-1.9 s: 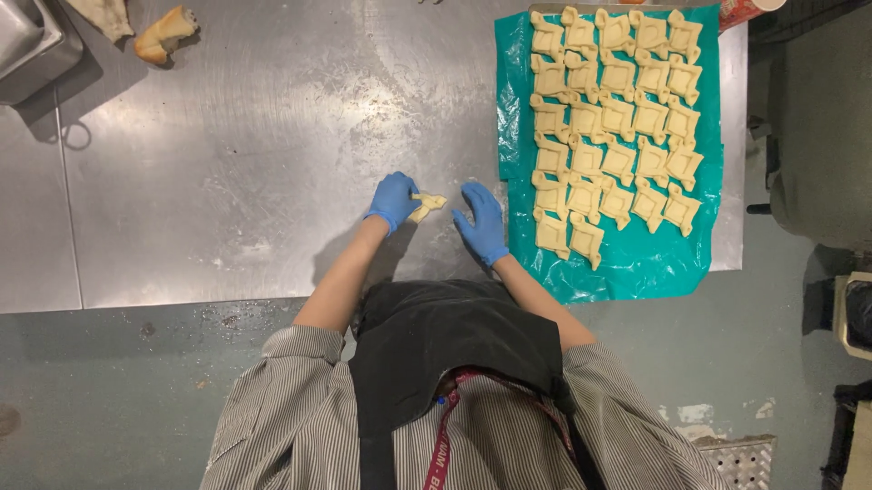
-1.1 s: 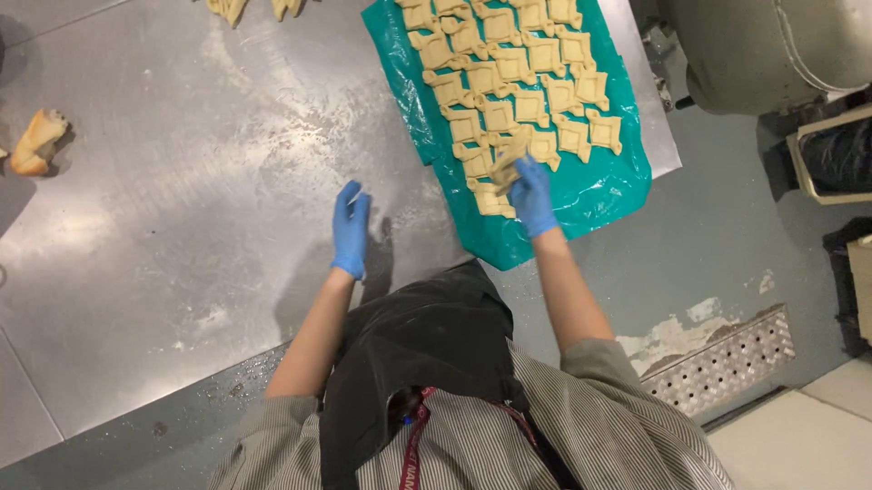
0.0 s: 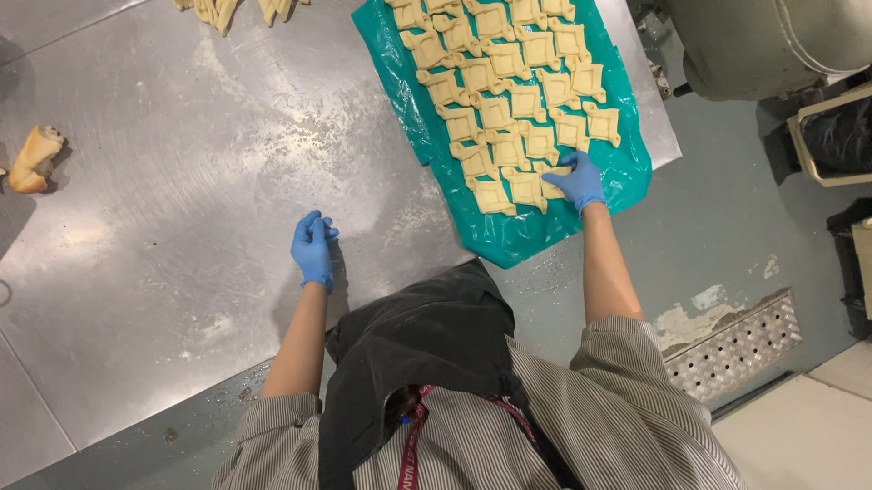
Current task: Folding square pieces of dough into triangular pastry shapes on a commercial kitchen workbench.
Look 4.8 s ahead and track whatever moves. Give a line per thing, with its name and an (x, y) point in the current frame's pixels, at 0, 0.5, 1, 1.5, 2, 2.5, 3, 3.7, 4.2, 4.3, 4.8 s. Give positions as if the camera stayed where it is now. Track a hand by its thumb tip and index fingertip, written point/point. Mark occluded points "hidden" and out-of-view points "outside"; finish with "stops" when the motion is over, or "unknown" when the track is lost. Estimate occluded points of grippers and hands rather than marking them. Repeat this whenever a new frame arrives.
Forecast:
folded pastry dough piece: hidden outside outside outside outside (270, 40) (316, 207) (340, 208) (345, 203) stops
left hand: (319, 220)/(319, 212) (282, 206)/(242, 204) (303, 210)/(263, 205) (305, 208)/(269, 202) (307, 210)/(273, 205) (309, 209)/(273, 203) (337, 213)/(331, 201) (336, 199)/(344, 192) (337, 202)/(344, 191) (343, 195)/(347, 192) (337, 205)/(338, 202)
right hand: (543, 177)/(566, 160) (464, 92)/(477, 68) outside outside outside (292, 41)/(298, 24) (330, 202)/(328, 187) (346, 204)/(346, 194) (361, 189)/(360, 189) (352, 198)/(356, 192) (373, 194)/(376, 189)

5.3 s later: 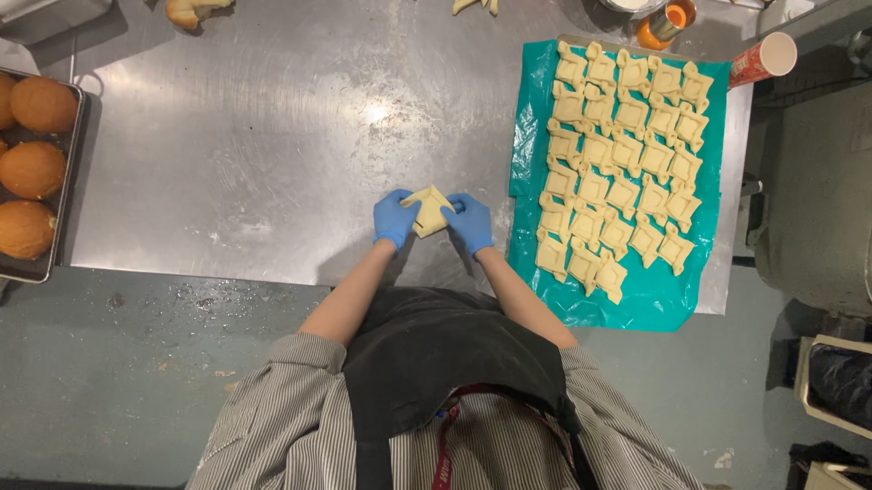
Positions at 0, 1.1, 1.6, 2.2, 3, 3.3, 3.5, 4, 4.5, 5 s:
left hand: (418, 199)/(410, 192) (416, 228)/(422, 212) (415, 221)/(423, 203) (417, 228)/(422, 213) (423, 232)/(421, 222) (424, 231)/(425, 216) (423, 202)/(424, 197) (418, 197)/(419, 191) (429, 231)/(422, 210) (422, 236)/(418, 226)
right hand: (443, 209)/(448, 201) (438, 228)/(434, 221) (429, 228)/(426, 212) (431, 233)/(427, 218) (433, 232)/(428, 214) (426, 227)/(425, 217) (426, 211)/(429, 205) (432, 198)/(436, 191) (434, 222)/(437, 211) (427, 221)/(436, 215)

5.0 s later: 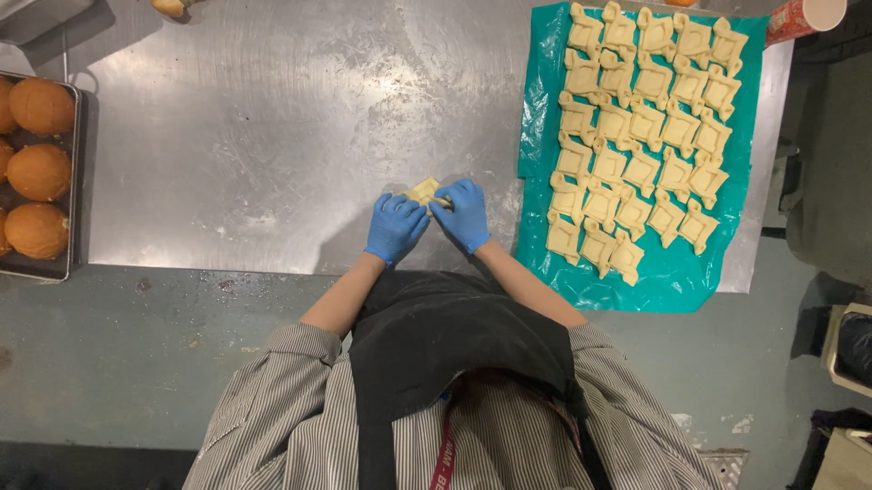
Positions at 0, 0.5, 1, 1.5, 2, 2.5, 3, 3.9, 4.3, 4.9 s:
folded pastry dough piece: (425, 195) (424, 195) (430, 195) (431, 195) (434, 192) (432, 190) (431, 190) (446, 190) (525, 186) (645, 251)
left hand: (427, 220)/(422, 209) (423, 223)/(424, 210) (421, 193)/(414, 187) (420, 187)/(420, 174) (436, 210)/(430, 182) (432, 228)/(429, 194) (425, 218)/(415, 181) (446, 193)/(439, 184) (499, 191)/(502, 173) (415, 179)/(420, 178)
right hand: (431, 204)/(440, 197) (433, 188)/(434, 179) (435, 182)/(436, 174) (446, 206)/(444, 193) (436, 224)/(439, 185) (434, 240)/(433, 203) (446, 229)/(451, 191) (485, 194)/(500, 174) (556, 190)/(553, 172) (656, 242)/(663, 234)

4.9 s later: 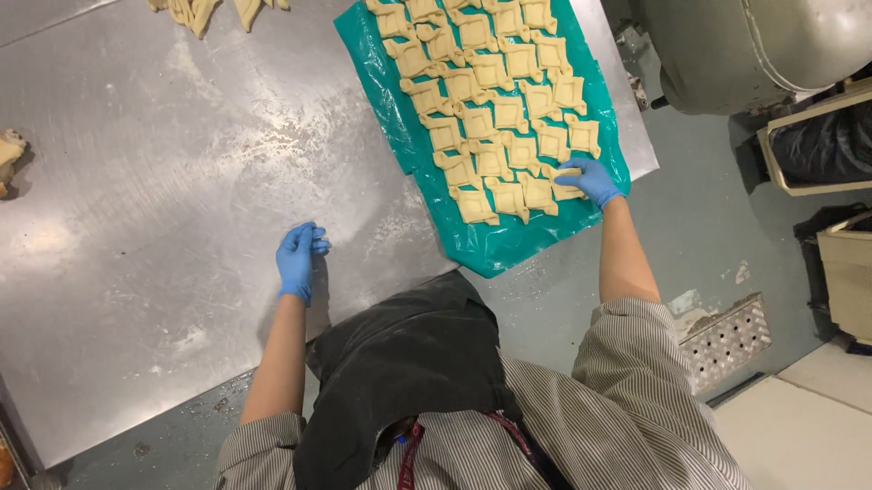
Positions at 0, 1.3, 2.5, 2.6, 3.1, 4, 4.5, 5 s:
folded pastry dough piece: (567, 182) (570, 177) (599, 181) stops
folded pastry dough piece: (247, 11) (247, 11) outside outside (334, 196) (351, 234) stops
left hand: (307, 227)/(314, 223) (284, 218)/(286, 216) (294, 223)/(270, 213) (292, 221)/(267, 211) (311, 225)/(303, 218) (345, 239)/(343, 232) (338, 240)/(341, 235) (330, 242)/(324, 236)
right hand: (556, 178)/(561, 166) (555, 170)/(579, 155) outside outside (334, 195)/(334, 176) (354, 234)/(354, 227) (356, 227)/(354, 225) (362, 224)/(362, 208)

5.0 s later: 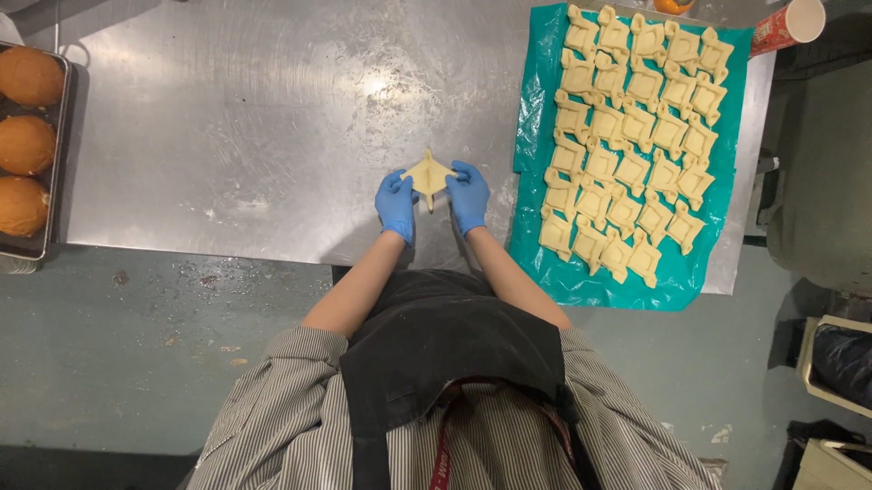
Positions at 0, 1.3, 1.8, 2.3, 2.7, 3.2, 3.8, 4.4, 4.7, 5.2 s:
folded pastry dough piece: (429, 178) (435, 183) (436, 197) (433, 202) (434, 199) (436, 194) (438, 195) (437, 196) (438, 191) (438, 200)
left hand: (411, 178)/(406, 171) (426, 187)/(406, 175) (428, 193)/(424, 186) (418, 198)/(424, 192) (423, 214)/(424, 205) (438, 219)/(433, 211) (431, 224)/(432, 205) (438, 225)/(432, 216) (436, 211)/(433, 203) (434, 186)/(432, 183)
right hand: (446, 177)/(452, 163) (442, 190)/(456, 164) (446, 198)/(452, 190) (448, 197)/(445, 189) (445, 215)/(437, 204) (451, 211)/(445, 198) (459, 218)/(449, 203) (443, 223)/(440, 213) (444, 206)/(446, 201) (445, 184)/(449, 185)

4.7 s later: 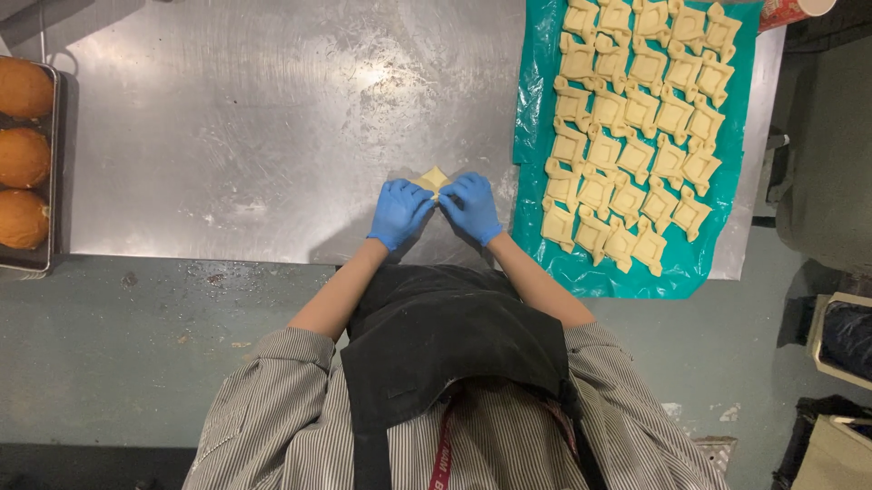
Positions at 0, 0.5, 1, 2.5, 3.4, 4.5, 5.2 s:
folded pastry dough piece: (433, 184) (433, 192) (437, 191) (435, 191) (466, 187) (655, 231) (642, 224)
left hand: (432, 203)/(429, 196) (429, 178)/(428, 175) (418, 197)/(418, 186) (431, 192)/(424, 166) (459, 185)/(462, 172) (498, 202)/(498, 194) (508, 199)/(506, 190)
right hand: (440, 198)/(443, 193) (441, 176)/(445, 176) (465, 190)/(463, 179) (449, 221)/(452, 188) (481, 185)/(475, 166) (659, 224)/(659, 218) (642, 220)/(649, 217)

